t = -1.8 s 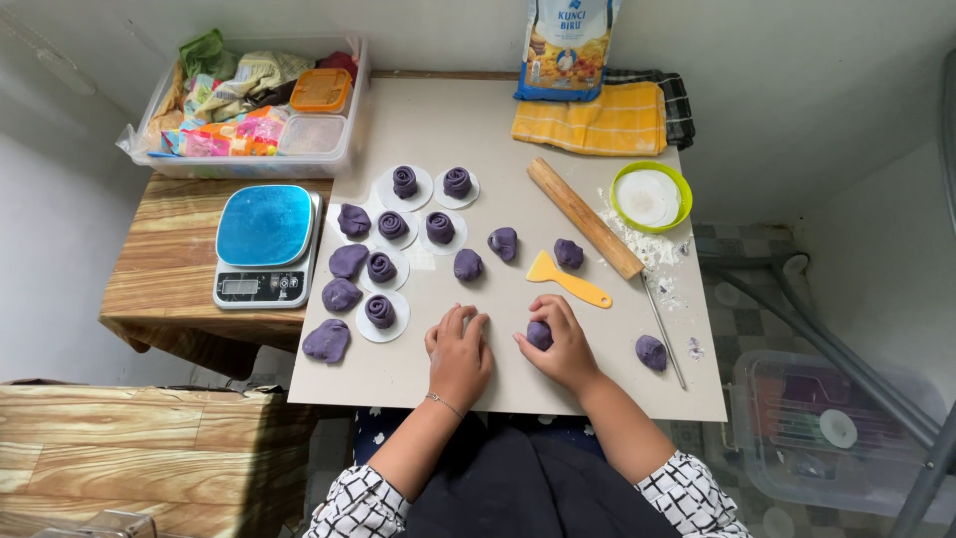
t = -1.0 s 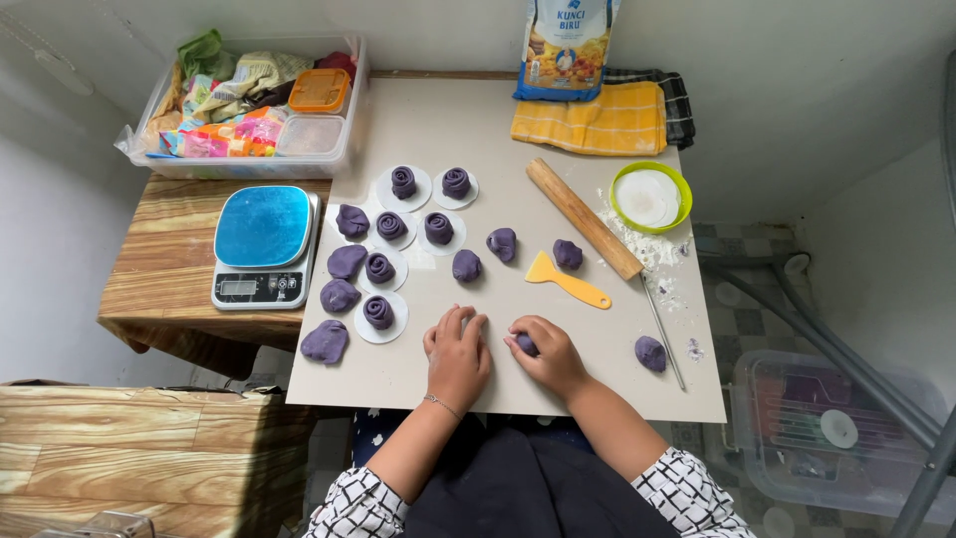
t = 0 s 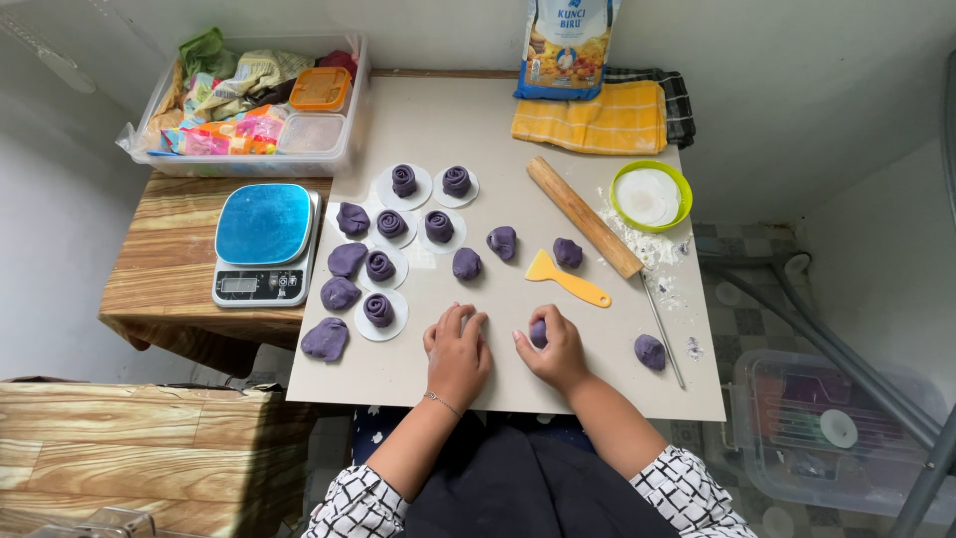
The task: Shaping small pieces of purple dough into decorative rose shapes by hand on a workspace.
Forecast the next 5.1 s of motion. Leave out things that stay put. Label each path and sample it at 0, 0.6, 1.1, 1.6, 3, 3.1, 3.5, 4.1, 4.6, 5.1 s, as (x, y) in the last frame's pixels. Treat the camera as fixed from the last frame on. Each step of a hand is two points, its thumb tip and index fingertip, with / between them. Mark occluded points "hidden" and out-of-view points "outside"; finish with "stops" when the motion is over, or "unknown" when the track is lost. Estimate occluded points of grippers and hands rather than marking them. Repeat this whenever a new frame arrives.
left hand: (477, 341)/(484, 319) (477, 340)/(484, 319) (477, 339)/(484, 318) (477, 339)/(484, 318) (477, 340)/(485, 319) (477, 340)/(485, 319) (476, 341)/(484, 319) (552, 359)/(524, 316) (548, 337)/(543, 339) (536, 335)/(541, 317)
right hand: (518, 333)/(534, 327) (511, 330)/(516, 331) (512, 325)/(519, 336) (505, 333)/(511, 341) (504, 330)/(514, 337) (504, 329)/(515, 338) (524, 340)/(511, 343) (573, 307)/(547, 289) (571, 307)/(544, 306) (538, 335)/(518, 290)

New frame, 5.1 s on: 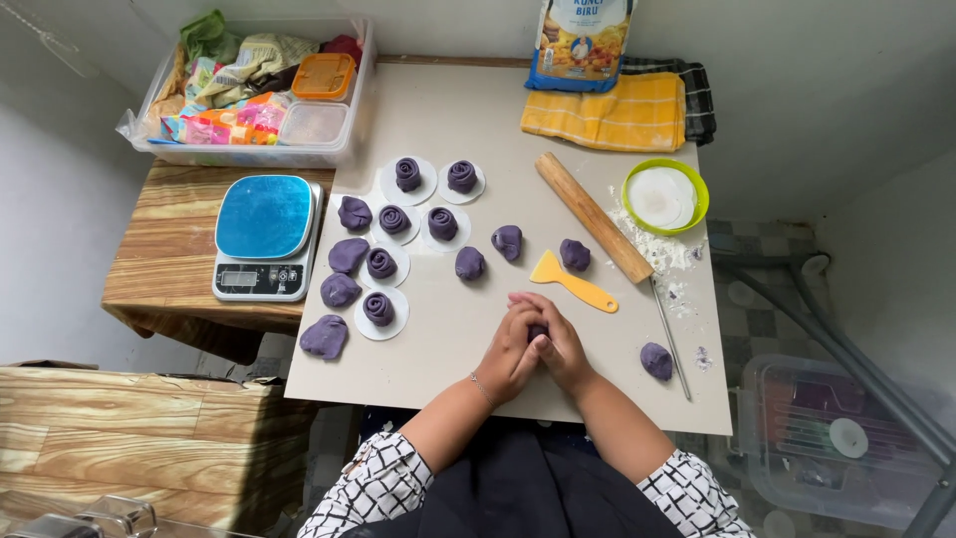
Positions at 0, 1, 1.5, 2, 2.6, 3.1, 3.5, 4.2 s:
purple dough ball: (536, 332) (531, 328) hidden hidden (533, 325) (526, 331) (521, 328) (518, 320)
left hand: (538, 340)/(544, 321) (544, 340)/(526, 284) (552, 324)/(564, 312) (558, 360)/(564, 344) (534, 327)/(542, 317) (518, 313)/(531, 322) (509, 310)/(528, 325) (516, 311)/(523, 306)
right hand: (540, 342)/(521, 291) (545, 317)/(535, 317) (542, 322)/(546, 279) (597, 313)/(573, 293) (546, 326)/(522, 297) (505, 358)/(513, 302) (500, 347)/(512, 306) (511, 352)/(519, 289)

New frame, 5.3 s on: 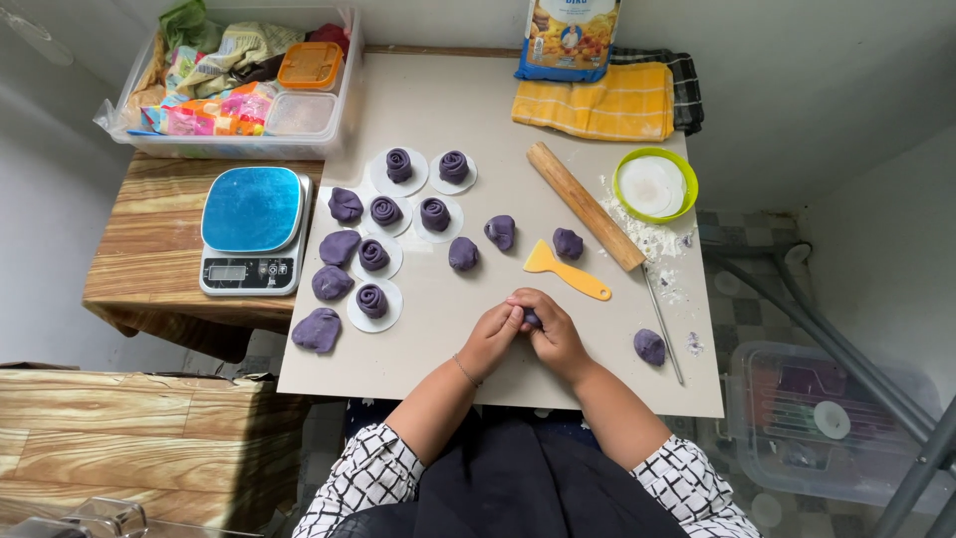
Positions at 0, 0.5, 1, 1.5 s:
purple dough ball: (530, 317) (508, 314) (521, 337) (515, 336)
left hand: (516, 308)/(528, 320) (534, 311)/(525, 311) (549, 334)/(530, 339) (534, 322)/(520, 341)
right hand: (517, 321)/(512, 303) (529, 321)/(525, 276) (562, 302)/(540, 279) (547, 310)/(525, 290)

